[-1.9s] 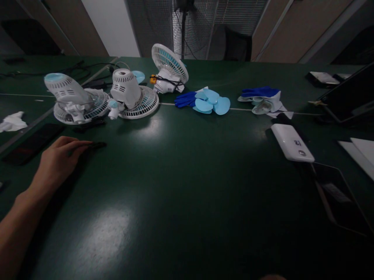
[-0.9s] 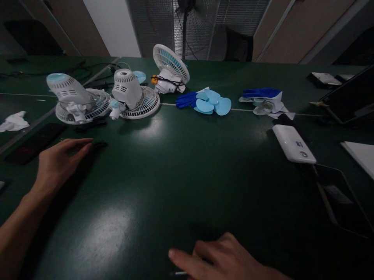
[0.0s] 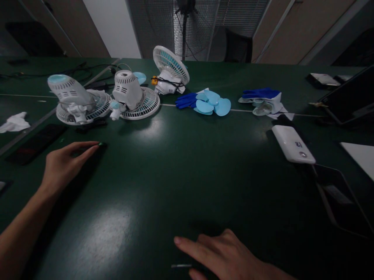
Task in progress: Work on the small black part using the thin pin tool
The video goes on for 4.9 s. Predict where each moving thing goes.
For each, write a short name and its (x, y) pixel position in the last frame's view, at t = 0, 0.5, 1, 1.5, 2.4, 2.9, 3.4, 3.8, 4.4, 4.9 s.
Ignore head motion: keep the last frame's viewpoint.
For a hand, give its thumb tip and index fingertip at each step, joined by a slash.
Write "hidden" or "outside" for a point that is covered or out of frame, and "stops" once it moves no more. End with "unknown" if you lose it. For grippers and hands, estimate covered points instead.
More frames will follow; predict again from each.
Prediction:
small black plastic shell: (101, 146) (101, 146) (101, 146) (101, 146) (101, 146) (104, 155) (130, 163) (178, 207) (179, 211) (179, 212)
tiny green circuit board: (100, 144) (99, 145) (100, 145) (100, 146) (102, 146) (123, 163) (151, 184) (178, 206) (180, 211) (181, 212)
thin black-handled pin tool: (195, 267) (195, 267) (195, 267) (195, 267) (195, 267) (195, 266) (196, 258) (211, 216) (208, 220) (207, 218)
left hand: (98, 150)/(95, 145) (96, 149)/(93, 145) (98, 155)/(100, 147) (101, 150)/(96, 148) (103, 151)/(99, 146) (102, 157)/(101, 151) (131, 164)/(131, 162) (179, 212)/(186, 204) (179, 218)/(183, 210) (178, 218)/(185, 211)
right hand: (194, 274)/(177, 243) (193, 274)/(178, 247) (191, 271)/(178, 246) (192, 274)/(179, 253) (191, 270)/(180, 256) (191, 270)/(181, 259) (195, 261)/(183, 252) (208, 219)/(203, 217) (202, 221)/(196, 217) (202, 221)/(197, 220)

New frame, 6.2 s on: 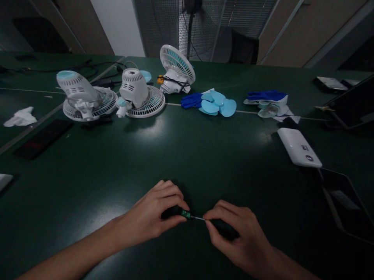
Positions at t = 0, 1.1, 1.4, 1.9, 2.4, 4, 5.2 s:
small black plastic shell: (185, 215) (183, 212) (185, 214) (150, 178) (97, 146) stops
thin black-handled pin tool: (214, 222) (211, 219) (212, 219) (214, 214) (214, 216) stops
left hand: (184, 220)/(190, 213) (185, 220)/(188, 214) (185, 221)/(188, 214) (144, 182)/(151, 175) (97, 152)/(93, 143) (94, 151)/(93, 143) (91, 152)/(90, 147)
right hand: (211, 222)/(204, 223) (206, 220)/(200, 221) (207, 220)/(201, 218) (210, 216)/(204, 215) stops

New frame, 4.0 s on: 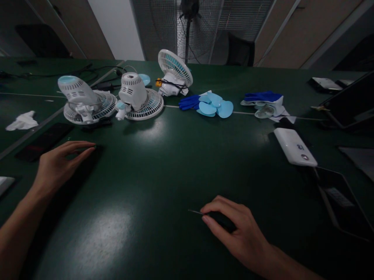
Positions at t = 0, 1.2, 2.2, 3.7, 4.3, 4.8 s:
small black plastic shell: (96, 149) (96, 149) (194, 208) (190, 208) (192, 207) (193, 206)
thin black-handled pin tool: (211, 215) (210, 217) (218, 213) (214, 215) (219, 210) (220, 211)
left hand: (94, 153)/(93, 145) (92, 154)/(90, 149) (190, 216)/(201, 211) (190, 212)/(194, 207) (187, 212)/(192, 207) (191, 210)/(195, 205)
right hand: (208, 217)/(202, 216) (207, 218)/(202, 217) (214, 212)/(209, 213) (210, 216)/(203, 217) (215, 211)/(211, 214) (215, 211)/(211, 213)

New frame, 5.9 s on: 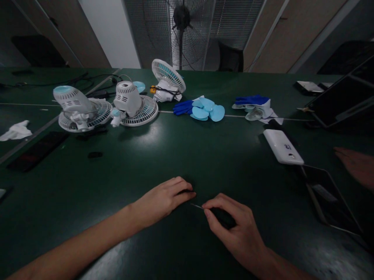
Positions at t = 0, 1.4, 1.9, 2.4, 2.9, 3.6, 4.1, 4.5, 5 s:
tiny green circuit board: hidden hidden (87, 148) (93, 149) (94, 154) (93, 155) (95, 155) hidden hidden
left hand: (186, 201)/(200, 198) (84, 152)/(80, 147) (87, 152)/(83, 147) (93, 154)/(91, 150) (91, 158)/(90, 154) (91, 159)/(91, 152) (91, 164)/(92, 155) (92, 166)/(96, 155) (97, 162)/(100, 151)

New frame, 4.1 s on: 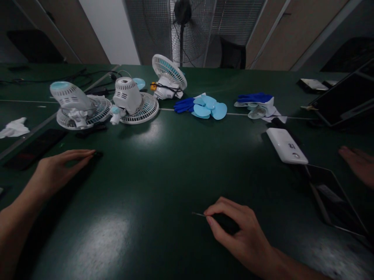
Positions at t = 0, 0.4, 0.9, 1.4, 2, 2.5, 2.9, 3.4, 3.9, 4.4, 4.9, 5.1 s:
small black plastic shell: (96, 155) (97, 154) (101, 152) (101, 152) (189, 208) (188, 210) (188, 209) (188, 211) (188, 209) (188, 209) (168, 185) (160, 176)
tiny green circuit board: (95, 153) hidden hidden hidden (189, 207) (188, 209) (188, 205) (196, 197) hidden hidden hidden hidden
thin black-handled pin tool: (214, 218) (215, 217) (215, 218) (214, 217) (221, 213) (215, 217) (212, 215) (218, 210) (223, 206) stops
left hand: (91, 163)/(93, 154) (92, 164)/(96, 153) (97, 160)/(100, 149) (98, 156)/(99, 152) (184, 215)/(189, 216) (186, 215)/(191, 209) (187, 215)/(191, 211) (184, 220)/(189, 209) (181, 195)/(199, 197) (179, 202)/(184, 200) (186, 229)/(194, 229) (144, 191)/(156, 185)
right hand: (212, 218)/(207, 220) (212, 218)/(207, 220) (212, 218)/(208, 221) (212, 218)/(207, 220) (216, 213)/(211, 216) (212, 217)/(206, 217) (208, 217)/(203, 215) (213, 210)/(208, 211) (216, 206)/(211, 207) stops

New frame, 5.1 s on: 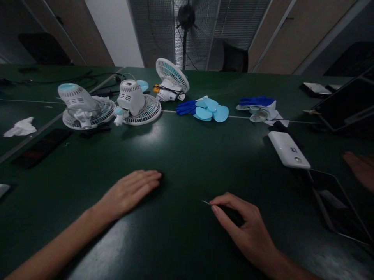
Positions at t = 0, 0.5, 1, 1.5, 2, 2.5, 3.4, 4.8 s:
small black plastic shell: (161, 177) (97, 151) stops
left hand: (145, 191)/(156, 186) (91, 153)/(90, 146) unknown

